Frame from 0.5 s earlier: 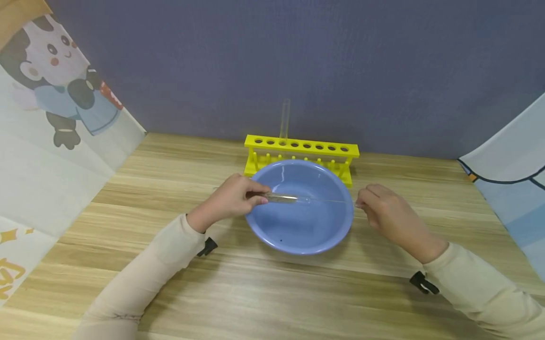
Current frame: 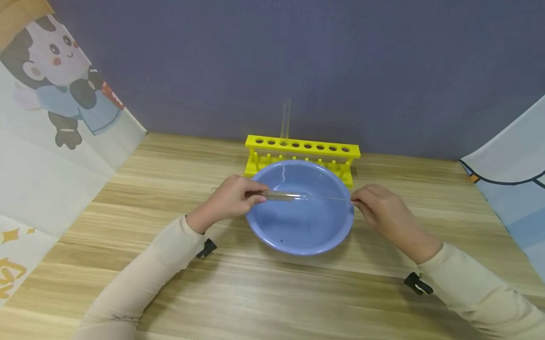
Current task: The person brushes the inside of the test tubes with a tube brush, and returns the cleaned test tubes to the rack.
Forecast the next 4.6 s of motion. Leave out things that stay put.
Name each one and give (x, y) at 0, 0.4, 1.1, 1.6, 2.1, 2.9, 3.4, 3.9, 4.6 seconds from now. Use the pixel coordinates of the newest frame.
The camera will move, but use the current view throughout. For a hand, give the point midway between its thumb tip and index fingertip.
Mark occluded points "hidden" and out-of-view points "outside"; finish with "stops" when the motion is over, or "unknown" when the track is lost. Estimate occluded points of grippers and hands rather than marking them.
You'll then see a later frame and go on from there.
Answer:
wire tube brush with brown bristles: (298, 197) (297, 201) (301, 206) (307, 208) (310, 203) (315, 200) stops
left hand: (270, 197) (270, 197) (270, 198) (271, 199) (268, 196) (262, 200) (260, 200) (259, 199) (256, 197)
right hand: (353, 202) (362, 211) (361, 229) (370, 231) (372, 222) (382, 207) (394, 205) (390, 209) (379, 211)

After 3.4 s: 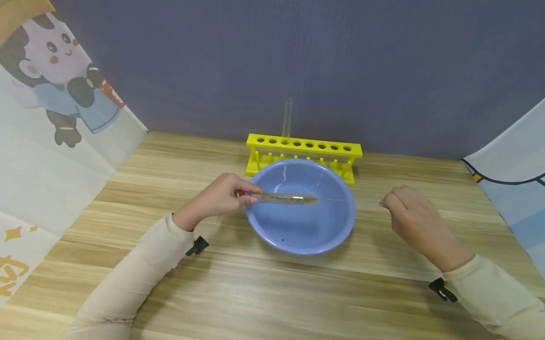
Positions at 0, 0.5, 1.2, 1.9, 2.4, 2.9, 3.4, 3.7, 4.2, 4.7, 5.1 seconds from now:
clear glass test tube: (255, 195) (254, 195) (252, 192) (252, 188) (251, 187) (250, 188) (248, 188) (247, 189) (246, 190) (244, 188) (237, 179)
wire tube brush with brown bristles: (321, 199) (324, 201) (320, 201) (323, 203) (327, 207) (330, 207) (333, 199) (336, 198) (340, 197) (344, 197) (358, 191)
left hand: (262, 200) (260, 199) (257, 196) (258, 193) (258, 192) (256, 193) (252, 193) (251, 193) (247, 192) (245, 190) (240, 181)
right hand: (398, 205) (393, 209) (382, 212) (385, 222) (387, 230) (391, 227) (396, 208) (403, 204) (417, 204) (420, 203) (433, 203)

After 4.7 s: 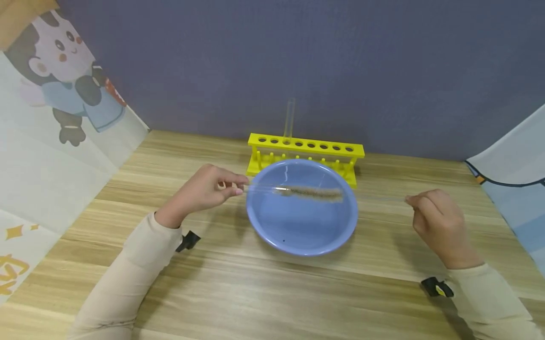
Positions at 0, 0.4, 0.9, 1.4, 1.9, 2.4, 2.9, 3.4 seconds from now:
clear glass test tube: (245, 187) (238, 178) (246, 182) (245, 183) (244, 184) (248, 188) (250, 183) (249, 182)
wire tube brush with brown bristles: (347, 196) (360, 190) (356, 191) (355, 193) (350, 194) (350, 202) (345, 198) (337, 198)
right hand: (424, 202) (437, 202) (432, 201) (434, 201) (422, 200) (416, 210) (412, 216) (403, 219)

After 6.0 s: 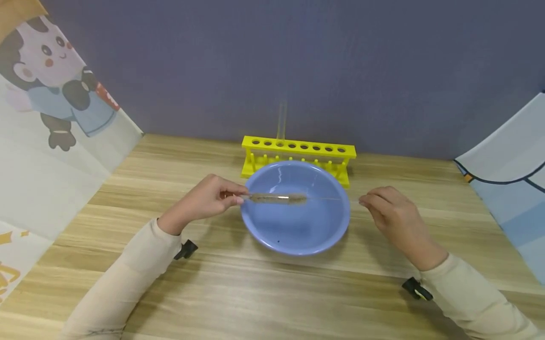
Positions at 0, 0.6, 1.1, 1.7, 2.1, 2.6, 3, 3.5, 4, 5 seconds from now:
clear glass test tube: (244, 195) (241, 192) (240, 189) (244, 196) (246, 199) (252, 202) (257, 202) (259, 200) (263, 200) (267, 202)
wire tube brush with brown bristles: (310, 199) (306, 200) (301, 199) (296, 200) (292, 201) (289, 204) (285, 205) (281, 205) (277, 203) (274, 204)
left hand: (248, 200) (247, 197) (248, 194) (249, 199) (253, 203) (257, 209) (263, 207) (269, 205) (273, 203) (279, 204)
right hand: (366, 204) (359, 211) (354, 216) (351, 213) (353, 212) (350, 210) (346, 211) (337, 217) (331, 216) (325, 215)

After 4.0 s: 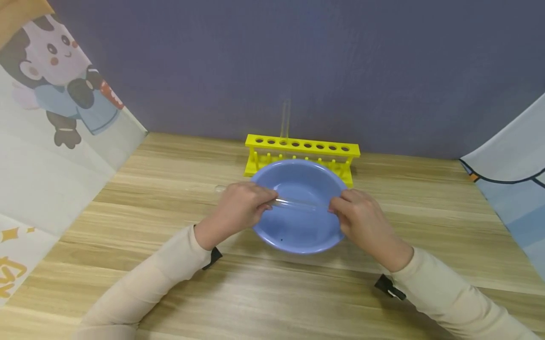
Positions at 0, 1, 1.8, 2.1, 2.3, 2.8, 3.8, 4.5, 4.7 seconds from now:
right hand: (336, 215) (330, 214) (326, 215) (331, 213) (333, 216) (333, 220) (337, 211) (349, 205) (352, 207)

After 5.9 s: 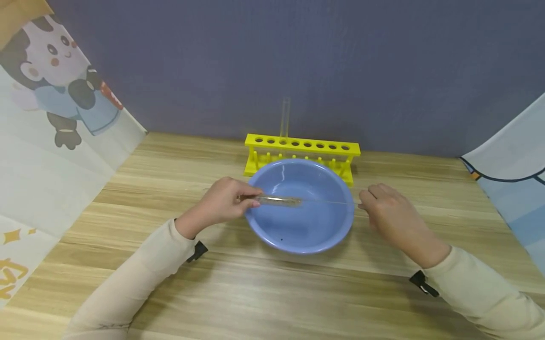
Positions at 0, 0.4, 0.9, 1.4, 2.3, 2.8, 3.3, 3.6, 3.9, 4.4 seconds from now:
clear glass test tube: (255, 198) (251, 195) (247, 191) (243, 186) (235, 183) (232, 188) (231, 192) (225, 191) (224, 188) (226, 183)
wire tube brush with brown bristles: (305, 202) (308, 202) (312, 203) (317, 204) (323, 196) (323, 191) (330, 193) (338, 194) (337, 194) (322, 202)
left hand: (263, 201) (260, 198) (254, 195) (251, 191) (241, 187) (238, 190) (235, 195) (230, 196) (228, 192) (231, 188)
right hand: (370, 209) (372, 211) (377, 217) (382, 222) (388, 210) (389, 199) (396, 196) (407, 195) (403, 196) (385, 200)

